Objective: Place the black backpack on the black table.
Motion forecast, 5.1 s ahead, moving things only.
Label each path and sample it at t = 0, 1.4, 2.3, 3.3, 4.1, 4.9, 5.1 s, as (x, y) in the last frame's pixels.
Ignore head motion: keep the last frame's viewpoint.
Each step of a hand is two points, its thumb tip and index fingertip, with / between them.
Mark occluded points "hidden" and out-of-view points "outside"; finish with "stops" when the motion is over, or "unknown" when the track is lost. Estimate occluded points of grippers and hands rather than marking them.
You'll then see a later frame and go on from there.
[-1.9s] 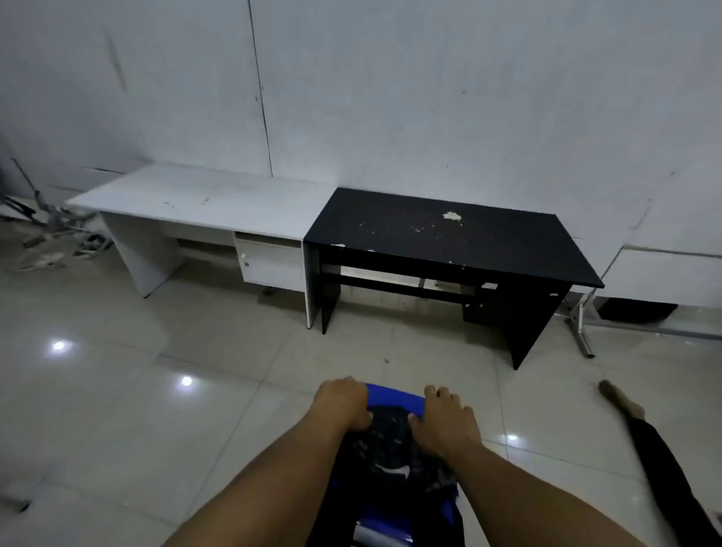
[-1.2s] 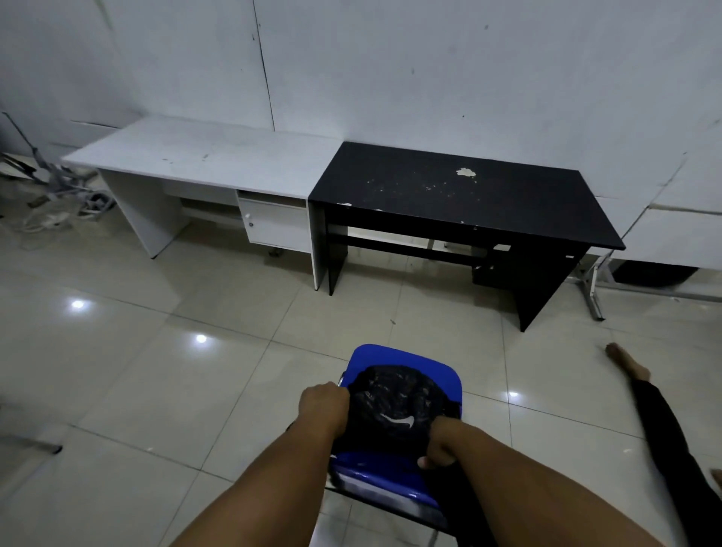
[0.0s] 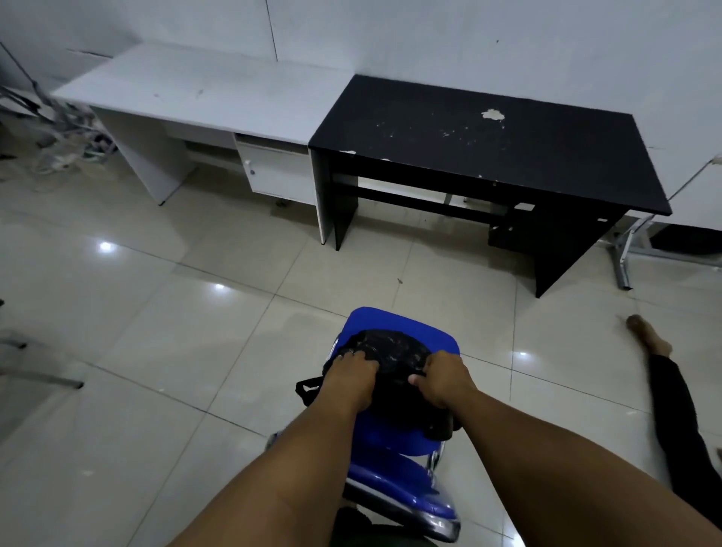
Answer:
black Nike backpack: (389, 378) (478, 298) (507, 224) (599, 103) (626, 85) (626, 81) (620, 80)
left hand: (365, 390)/(370, 369) (447, 252)/(444, 244) (513, 150)/(511, 144) (613, 19)/(614, 10) outside (640, 4)/outside (632, 2)/outside
right hand: (409, 377)/(427, 374) (523, 253)/(513, 245) (574, 155)/(561, 139) (671, 7)/outside outside outside outside

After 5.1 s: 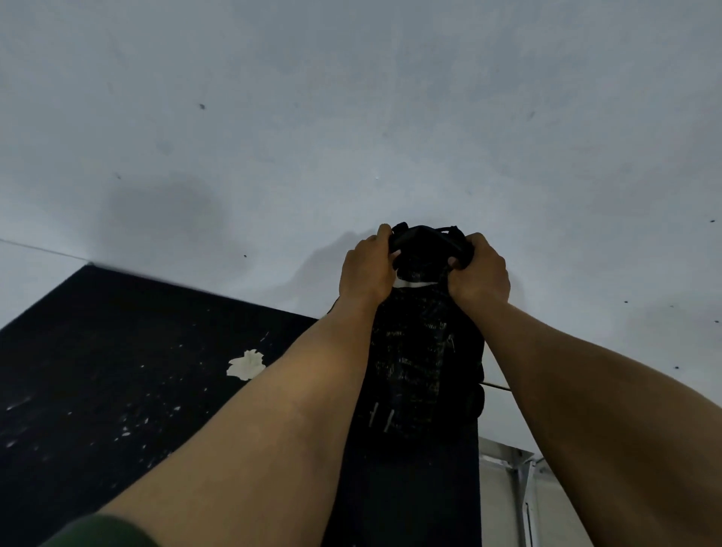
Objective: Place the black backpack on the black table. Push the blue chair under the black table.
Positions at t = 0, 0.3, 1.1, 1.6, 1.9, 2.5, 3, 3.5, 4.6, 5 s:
black Nike backpack: (420, 344) (419, 333) (417, 343) (413, 341) (410, 343) (390, 332) stops
left hand: (386, 256)/(388, 247) (391, 231)/(388, 226) (394, 259)/(379, 235) (383, 261)/(379, 237) (384, 273)/(378, 253) (368, 382)/(360, 386) outside outside outside unknown
right hand: (456, 261)/(457, 249) (452, 245)/(461, 232) (442, 259)/(451, 231) (433, 265)/(444, 240) (426, 280)/(443, 245) (406, 384)/(413, 377) outside outside outside unknown

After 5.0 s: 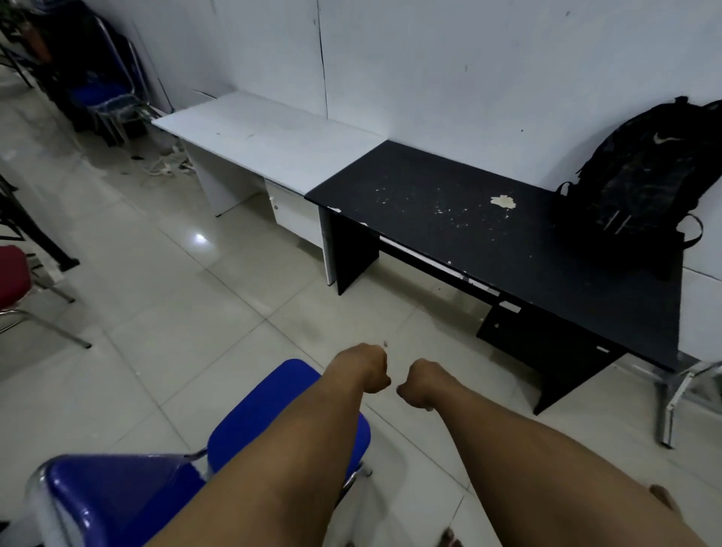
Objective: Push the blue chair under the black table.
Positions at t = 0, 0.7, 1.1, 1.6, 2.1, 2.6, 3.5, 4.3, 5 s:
blue chair with chrome frame: (231, 451) (231, 451) (231, 451) (231, 451) (231, 451) (231, 459) (224, 473) (228, 463) (250, 440)
left hand: (386, 378)/(376, 371) (291, 487)/(290, 482) (252, 515)/(254, 505) (169, 498)/(174, 492) (142, 486)/(151, 477) (58, 524)/(91, 508) (54, 508)/(103, 487) (78, 500)/(116, 484) (121, 474)/(150, 454)
right hand: (405, 389)/(414, 391) (333, 481)/(341, 480) (281, 510)/(291, 515) (202, 500)/(214, 504) (188, 484)/(200, 487) (113, 499)/(127, 507) outside outside/(112, 525) (144, 513)/(175, 472)

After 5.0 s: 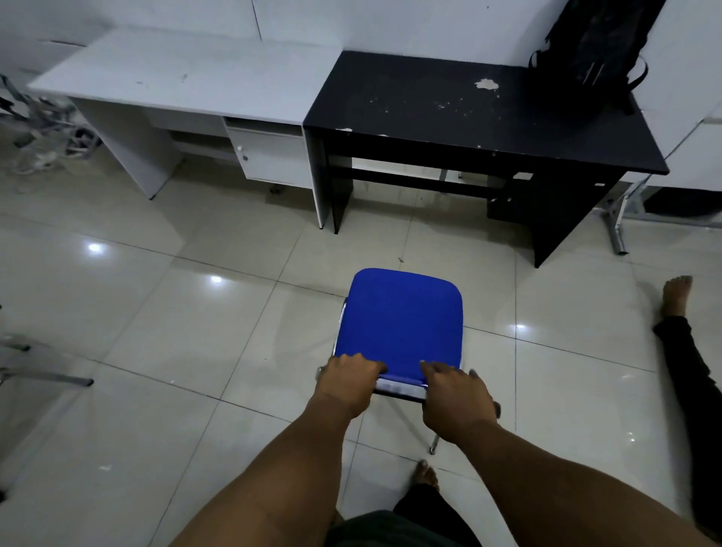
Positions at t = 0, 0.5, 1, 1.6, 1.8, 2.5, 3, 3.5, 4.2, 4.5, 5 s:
blue chair with chrome frame: (399, 347) (402, 331) (404, 294) (407, 255) (404, 245) (397, 222) (396, 204) (400, 187) (397, 169) stops
left hand: (370, 391)/(380, 367) (371, 369)/(388, 347) (383, 316)/(397, 305) (394, 264)/(399, 252) (395, 250)/(399, 240) (386, 216)/(392, 209) (386, 194)/(394, 187) (389, 167)/(394, 159) (379, 131)/(390, 126) stops
right hand: (427, 398)/(420, 364) (441, 373)/(427, 357) (447, 322)/(434, 311) (447, 263)/(433, 255) (440, 251)/(428, 239) (429, 217)/(416, 203) (426, 196)/(415, 184) (424, 161)/(414, 152) (417, 129)/(408, 121) stops

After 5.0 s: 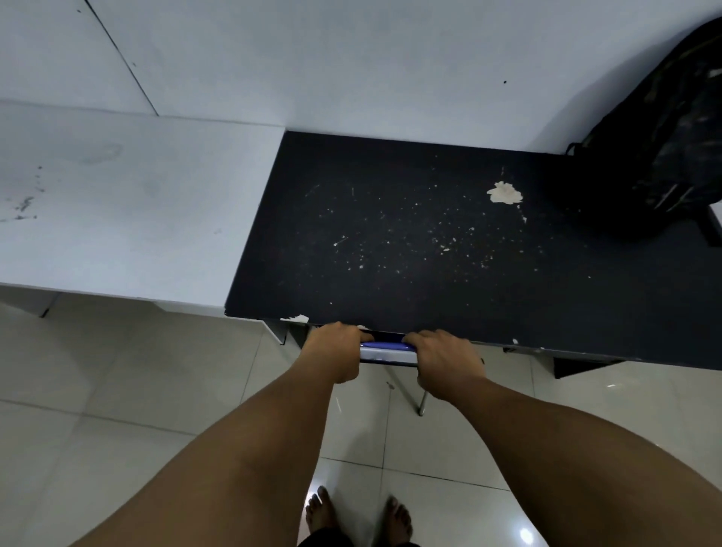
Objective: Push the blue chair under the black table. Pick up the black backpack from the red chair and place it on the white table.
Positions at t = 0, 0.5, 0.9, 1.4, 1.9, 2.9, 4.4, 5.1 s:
blue chair with chrome frame: (386, 352) (381, 340) (385, 322) stops
left hand: (353, 358)/(373, 338) (346, 371)/(353, 353) (362, 379)/(355, 361) (373, 458)/(358, 442) outside outside outside outside
right hand: (415, 367)/(404, 340) (414, 380)/(413, 365) (402, 378)/(410, 366) (382, 457)/(393, 445) outside outside outside outside

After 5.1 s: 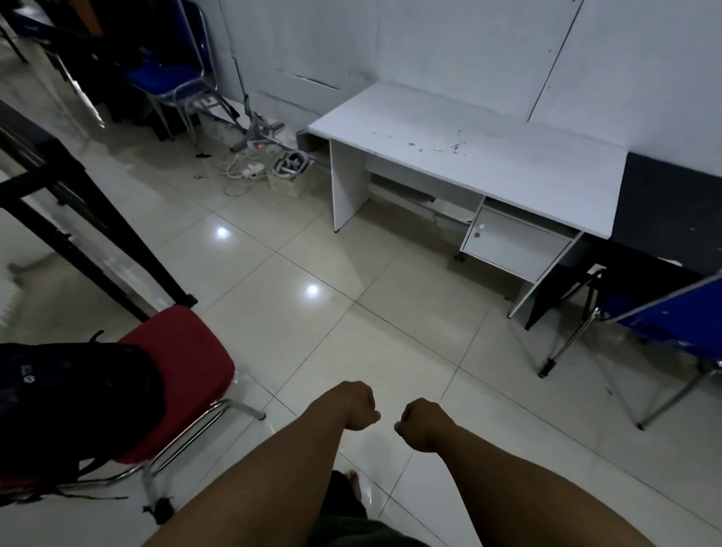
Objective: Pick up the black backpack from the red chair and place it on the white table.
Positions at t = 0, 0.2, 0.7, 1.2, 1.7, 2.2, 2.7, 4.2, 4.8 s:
black backpack with small white lettering: (70, 408) (70, 408) (70, 408) (70, 408) (70, 408) (70, 408) (70, 408) (111, 392) (125, 389)
left hand: (378, 408)/(369, 401) (354, 420)/(347, 411) (246, 395)/(248, 386) (196, 417)/(193, 411) (138, 432)/(143, 424) (13, 454)/(20, 447) outside outside outside
right hand: (396, 421)/(407, 427) (377, 430)/(390, 437) (278, 411)/(294, 417) (235, 430)/(254, 438) (183, 448)/(204, 452) (47, 469)/(73, 476) (7, 480)/(7, 491) outside outside

